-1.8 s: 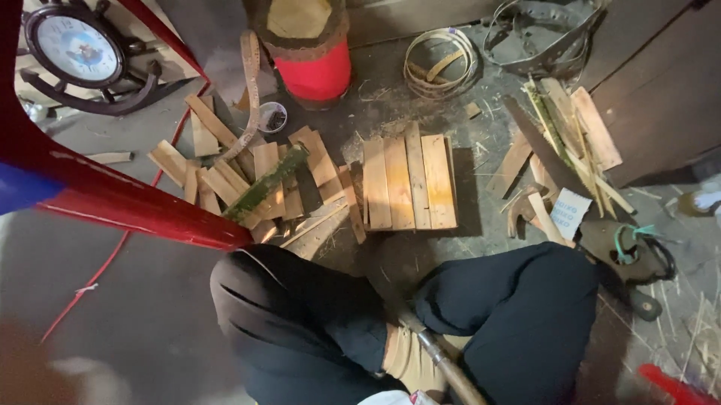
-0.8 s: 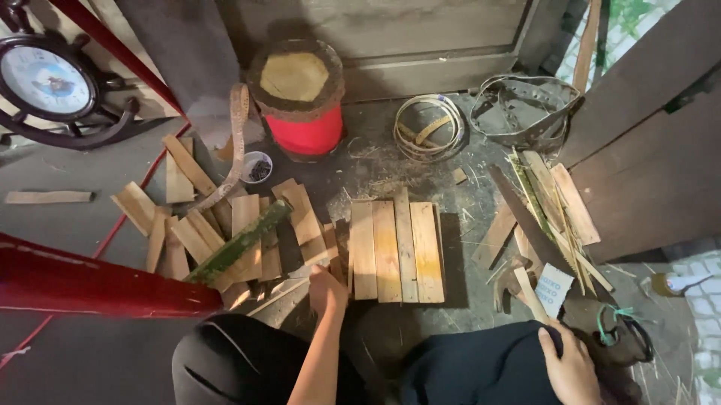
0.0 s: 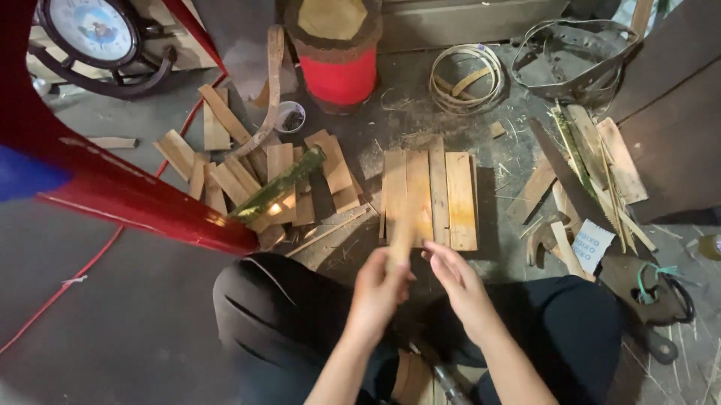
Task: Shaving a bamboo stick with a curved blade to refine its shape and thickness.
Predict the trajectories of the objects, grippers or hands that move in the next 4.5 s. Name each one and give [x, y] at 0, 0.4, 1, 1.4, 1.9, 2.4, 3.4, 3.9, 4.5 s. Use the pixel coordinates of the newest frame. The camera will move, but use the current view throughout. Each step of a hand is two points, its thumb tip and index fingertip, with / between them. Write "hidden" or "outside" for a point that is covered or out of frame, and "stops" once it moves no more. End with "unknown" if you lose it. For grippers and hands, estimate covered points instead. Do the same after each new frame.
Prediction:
flat bamboo strip: [403, 228] [481, 248] [396, 261] [355, 271] [336, 286] [339, 307] [375, 333] [380, 343] [363, 344]
curved blade with wooden handle: [443, 376] [443, 376] [440, 379] [439, 381] [433, 371] [437, 346] outside outside [412, 387]
left hand: [402, 266]/[406, 259] [336, 245]/[326, 231] [404, 265]/[405, 257] [354, 262]/[366, 253] [321, 274]/[333, 256] [323, 293]/[345, 278] [367, 332]/[382, 358] [369, 355]/[382, 377] [360, 346]/[351, 384]
right hand: [435, 260]/[423, 247] [473, 244]/[467, 247] [401, 299]/[416, 286] [395, 307]/[419, 298] [383, 312]/[393, 320] [438, 318]/[426, 342] outside/[388, 393] outside/[384, 399] [404, 402]/[418, 342]

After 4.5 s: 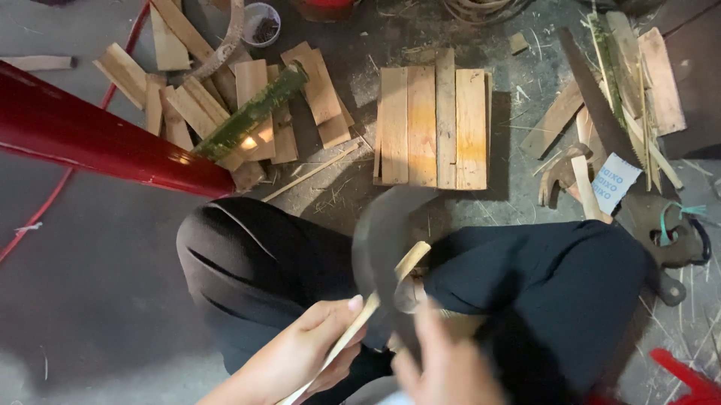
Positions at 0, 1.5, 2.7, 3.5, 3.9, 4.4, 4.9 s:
flat bamboo strip: [354, 327] [325, 297] [360, 302] [364, 284] [366, 283] [320, 307] [372, 284]
curved blade with wooden handle: [412, 337] [484, 257] [415, 292] [463, 285] [390, 341] [554, 226] [389, 344]
left hand: [355, 303]/[344, 345] [323, 278]/[325, 320] [363, 274]/[366, 310] [361, 267]/[372, 282] [360, 270]/[372, 300] [317, 285]/[327, 322] [369, 259]/[387, 293]
right hand: [403, 353]/[420, 291] [477, 264]/[470, 247] [413, 296]/[420, 253] [463, 300]/[449, 284] [388, 340]/[386, 308] [543, 237]/[526, 224] [391, 346]/[387, 308]

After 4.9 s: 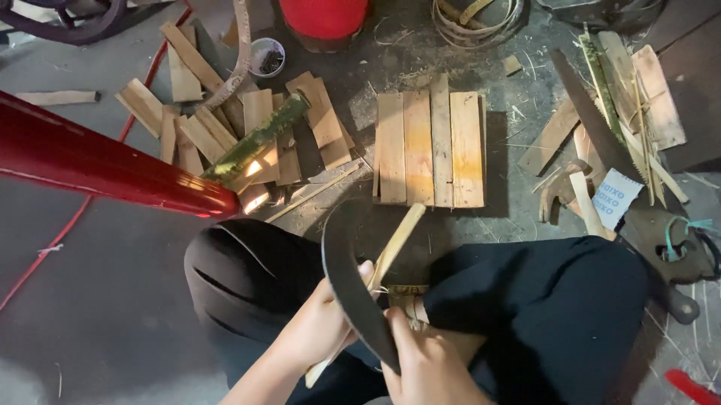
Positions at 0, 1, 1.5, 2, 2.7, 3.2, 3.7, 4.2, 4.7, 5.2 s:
flat bamboo strip: [368, 292] [346, 313] [332, 276] [389, 281] [407, 291] [465, 232] [457, 193] [348, 199] [356, 223] [369, 237]
curved blade with wooden handle: [390, 354] [574, 250] [449, 255] [456, 292] [456, 292] [456, 292] [456, 292] [456, 292] [447, 276] [408, 330]
left hand: [366, 269]/[384, 302] [343, 299]/[347, 326] [327, 260]/[344, 283] [390, 275]/[393, 296] [407, 284]/[407, 311] [292, 221]/[281, 212] [316, 306]/[292, 262] [381, 238]/[391, 233] [340, 238]/[367, 259] [355, 258]/[380, 284]
right hand: [391, 355]/[386, 318] [549, 267]/[527, 250] [439, 253]/[448, 241] [412, 243]/[413, 234] [511, 222]/[479, 222] [530, 207]/[516, 204] [526, 205]/[521, 203] [446, 247]/[427, 257] [438, 276]/[451, 247] [403, 336]/[410, 305]

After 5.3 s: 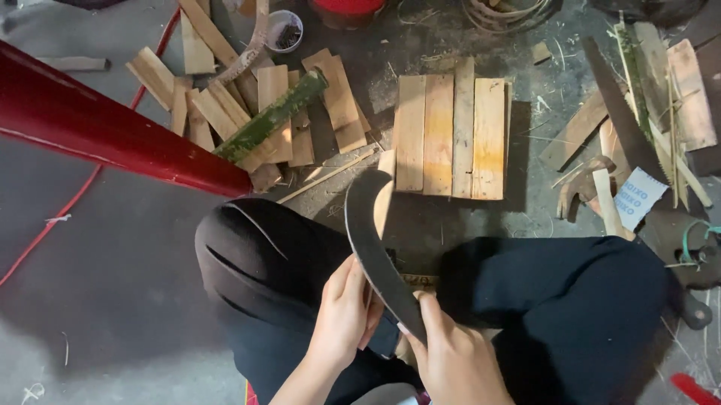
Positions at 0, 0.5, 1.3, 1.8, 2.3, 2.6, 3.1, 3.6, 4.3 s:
flat bamboo strip: [376, 231] [375, 247] [404, 245] [409, 224] [449, 74] [450, 34] [457, 5] [444, 24] [435, 1]
curved blade with wooden handle: [417, 328] [402, 325] [458, 303] [479, 292] [491, 201] [483, 161] [485, 135] [469, 144] [466, 137]
left hand: [359, 252]/[388, 278] [356, 279]/[374, 304] [384, 271]/[398, 302] [383, 238]/[394, 269] [474, 126]/[442, 83] [452, 38]/[444, 30] [460, 1]/outside [441, 27]/[434, 12] [439, 5]/outside
right hand: [412, 332]/[420, 302] [407, 340]/[409, 305] [449, 301]/[460, 284] [485, 310]/[507, 266] [468, 218]/[480, 209] [465, 169]/[467, 175] [470, 152]/[466, 153] [460, 152]/[461, 152] [454, 146]/[457, 141]

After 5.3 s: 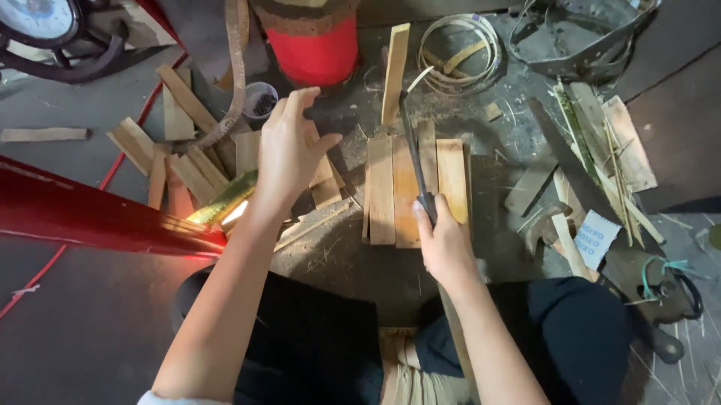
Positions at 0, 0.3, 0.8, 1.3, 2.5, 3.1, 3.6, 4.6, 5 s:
flat bamboo strip: [394, 75] [369, 113] [385, 115] [384, 118] [385, 116] [388, 123] [385, 120] [380, 128] [380, 133]
curved blade with wooden handle: [426, 204] [414, 219] [422, 219] [433, 206] [417, 228] [417, 224] [440, 203] [436, 206] [412, 226]
left hand: [338, 142]/[315, 91] [369, 141]/[347, 82] [391, 107]/[386, 99] [387, 111]/[385, 106] [387, 119]/[382, 100] [392, 114]/[385, 102] [383, 109]/[382, 93] [385, 112]/[378, 91] [383, 116]/[377, 95]
right hand: [415, 205]/[425, 204] [410, 220]/[413, 231] [415, 216]/[413, 234] [426, 208]/[434, 208] [409, 225]/[417, 231] [413, 224]/[414, 234] [432, 204]/[427, 212] [430, 202]/[421, 227] [405, 220]/[405, 244]

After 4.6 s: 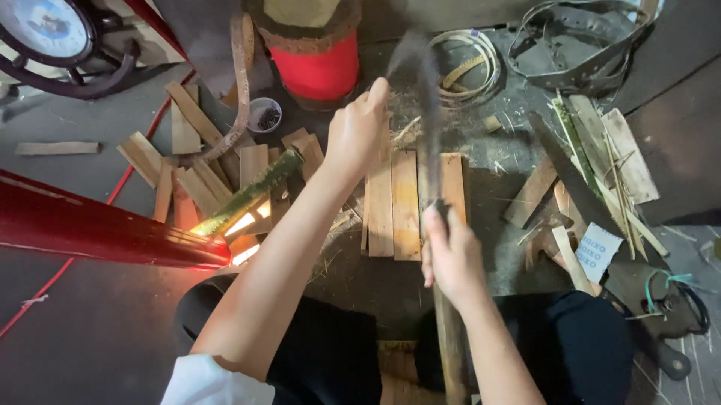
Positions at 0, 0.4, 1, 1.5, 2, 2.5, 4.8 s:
flat bamboo strip: [383, 133] [383, 138] [390, 131] [386, 134] [396, 133] [377, 121] [368, 285]
curved blade with wooden handle: [437, 210] [415, 231] [419, 229] [415, 234] [420, 235] [449, 236] [441, 333]
left hand: [388, 117]/[381, 97] [386, 121]/[380, 101] [396, 116]/[389, 104] [385, 121]/[383, 103] [397, 117]/[393, 98] [353, 122]/[343, 115] [320, 304]/[306, 298]
right hand: [431, 206]/[423, 232] [408, 224]/[407, 248] [410, 228]/[409, 237] [407, 236]/[408, 249] [411, 230]/[416, 238] [440, 237]/[434, 252] [526, 322]/[519, 316]

